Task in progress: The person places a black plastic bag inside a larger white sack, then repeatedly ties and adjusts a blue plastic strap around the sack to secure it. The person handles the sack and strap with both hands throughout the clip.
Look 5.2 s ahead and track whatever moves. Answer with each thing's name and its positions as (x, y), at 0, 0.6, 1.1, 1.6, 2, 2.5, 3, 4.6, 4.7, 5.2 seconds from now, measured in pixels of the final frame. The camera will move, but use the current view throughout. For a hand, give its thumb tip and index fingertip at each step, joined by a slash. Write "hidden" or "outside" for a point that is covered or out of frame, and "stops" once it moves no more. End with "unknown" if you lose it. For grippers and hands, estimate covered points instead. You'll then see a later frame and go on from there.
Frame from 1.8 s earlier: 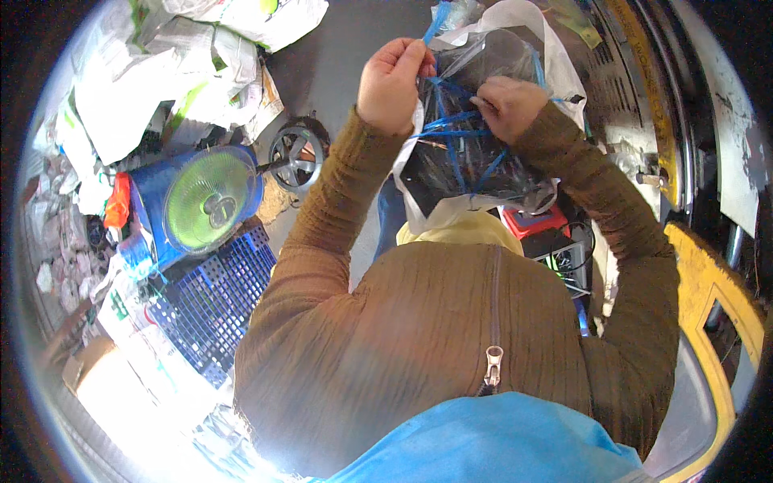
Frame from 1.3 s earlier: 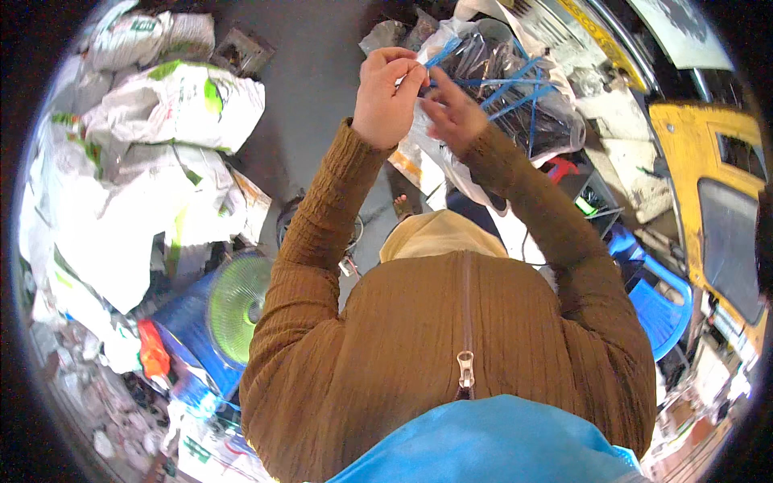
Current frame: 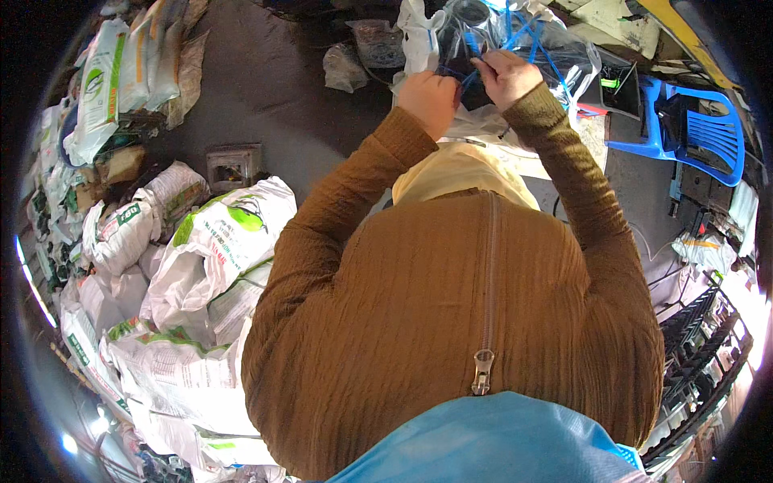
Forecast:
blue plastic strap: (507, 34) (508, 34) (505, 54) (499, 75) (508, 65) (514, 75) (515, 80) (476, 35) (479, 32) (498, 59)
left hand: (458, 92)/(450, 89) (456, 90)/(453, 85) (445, 91)/(439, 86) (454, 96)/(439, 90) (470, 93)/(460, 96) (473, 91)/(468, 101) (463, 108)/(466, 102) (439, 63)/(433, 83) (447, 52)/(441, 71) (457, 74)/(464, 73)
right hand: (478, 61)/(488, 64) (451, 63)/(451, 56) (463, 108)/(468, 96) (452, 102)/(462, 105) (455, 100)/(472, 96) (473, 112)/(483, 111) (475, 107)/(482, 106) (453, 84)/(442, 75) (449, 83)/(441, 73) (443, 102)/(442, 100)

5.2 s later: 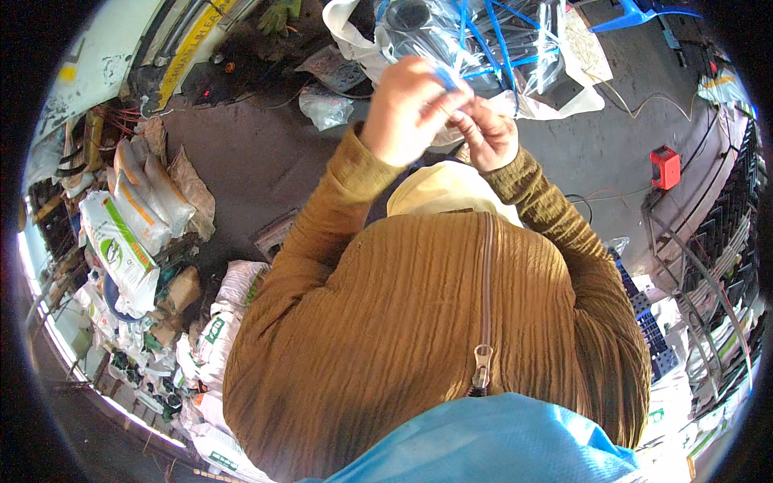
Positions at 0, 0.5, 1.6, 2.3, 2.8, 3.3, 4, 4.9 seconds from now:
blue plastic strap: (477, 48) (474, 51) (419, 73) (460, 42) (477, 55) (486, 50) stops
left hand: (453, 95)/(456, 86) (456, 97)/(448, 87) (437, 91)/(430, 86) (426, 94)/(433, 93) (447, 74)/(458, 92) (470, 78)/(467, 107) (471, 79)/(467, 108) (466, 85)/(474, 100)
right hand: (452, 121)/(449, 117) (478, 98)/(470, 103) (426, 48)/(423, 38) (453, 105)/(456, 99) (458, 108)/(461, 105) (465, 111)/(474, 111) (457, 110)/(474, 112) (453, 117)/(472, 115)

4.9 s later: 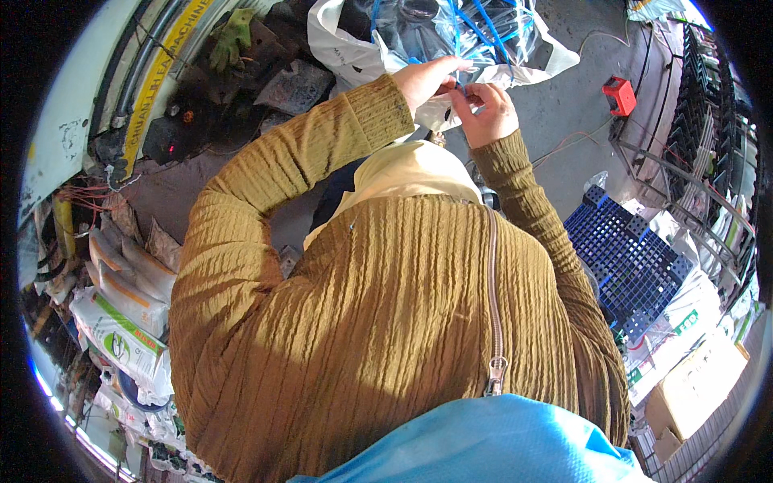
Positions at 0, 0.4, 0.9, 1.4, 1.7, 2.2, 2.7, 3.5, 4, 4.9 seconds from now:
blue plastic strap: (466, 36) (466, 42) (469, 38) (440, 65) (444, 75) (447, 25) (452, 33) (464, 31) (467, 32) (460, 34)
left hand: (462, 68)/(465, 81) (449, 80)/(453, 85) (456, 75)/(448, 71) (445, 77)/(433, 75) (441, 72)/(431, 71) (427, 72)/(418, 70) (433, 75)/(421, 72) (449, 72)/(447, 77) (448, 65)/(451, 79) (434, 54)/(438, 60)
right hand: (450, 101)/(464, 95) (471, 92)/(465, 96) (481, 88)/(478, 93) (432, 67)/(427, 63) (409, 81)/(400, 79) (448, 80)/(444, 73) (442, 85)/(442, 80) (451, 78)/(453, 75) (456, 85)/(462, 83) (486, 130)/(492, 125)

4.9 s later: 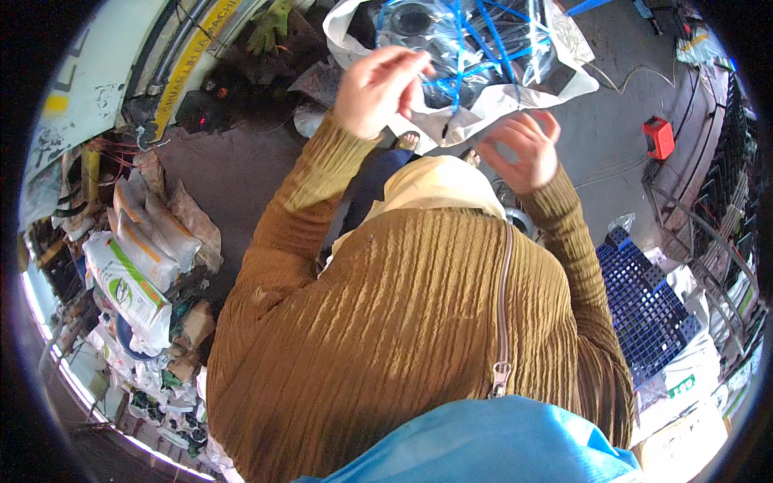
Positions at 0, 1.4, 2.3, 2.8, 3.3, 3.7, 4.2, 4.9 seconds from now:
black smartphone: outside outside outside (590, 53) (520, 52) stops
flat black phone or tablet: hidden hidden hidden (609, 15) (536, 30) (532, 38) stops
green work glove: hidden hidden outside outside outside outside (632, 5) hidden
left hand: (422, 60)/(430, 67) (655, 30)/(645, 11) outside (609, 90)/(596, 89) (537, 74)/(527, 77) (622, 86)/(608, 94) (635, 25)/(623, 20) (599, 13)/(591, 10)
right hand: (485, 145)/(493, 141) (648, 145)/(646, 143) outside (621, 30)/(614, 26) (557, 44)/(549, 40) outside (630, 1)/(628, 0) outside

